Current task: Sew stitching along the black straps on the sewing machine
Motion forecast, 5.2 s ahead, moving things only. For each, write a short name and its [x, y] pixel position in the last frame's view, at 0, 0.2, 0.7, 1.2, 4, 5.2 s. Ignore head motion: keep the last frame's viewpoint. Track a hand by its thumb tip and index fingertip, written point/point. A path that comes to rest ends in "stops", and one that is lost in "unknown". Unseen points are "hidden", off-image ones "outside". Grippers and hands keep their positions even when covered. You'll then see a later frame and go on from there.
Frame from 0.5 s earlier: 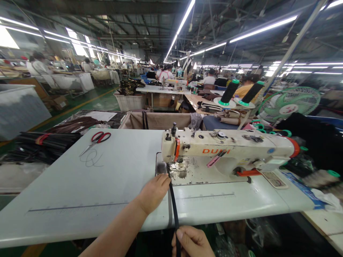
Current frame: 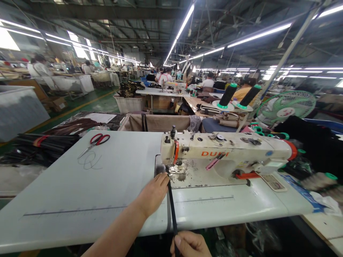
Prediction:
chain of black straps: [173, 208] [172, 208] [172, 210] [174, 210] [172, 195] [173, 209]

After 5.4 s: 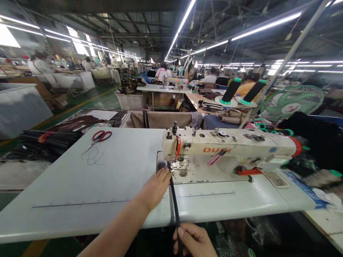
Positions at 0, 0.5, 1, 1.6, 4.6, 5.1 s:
right hand: [177, 226]/[172, 240] [170, 243]/[173, 245] [175, 228]/[171, 240] [176, 229]/[171, 245] unknown

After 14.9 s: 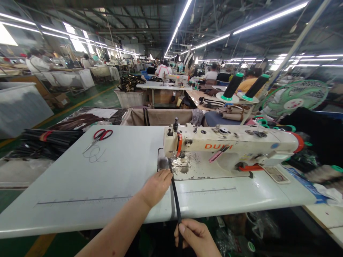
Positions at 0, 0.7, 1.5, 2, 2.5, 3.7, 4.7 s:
chain of black straps: [176, 200] [177, 199] [176, 199] [177, 201] [176, 199] [175, 196] [174, 189]
right hand: [178, 223]/[173, 237] [178, 225]/[175, 238] [177, 221]/[171, 225] [177, 221]/[175, 234] [179, 218]/[175, 232] [177, 212]/[175, 199] [176, 200]/[173, 190]

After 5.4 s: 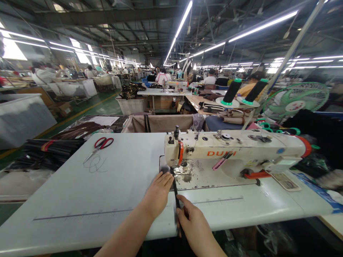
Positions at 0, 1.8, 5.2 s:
chain of black straps: [176, 197] [179, 206] [181, 204]
left hand: [164, 186]/[175, 178] [171, 188]/[176, 186] [172, 188]/[176, 187]
right hand: [178, 208]/[174, 195] [181, 227]/[178, 242] unknown

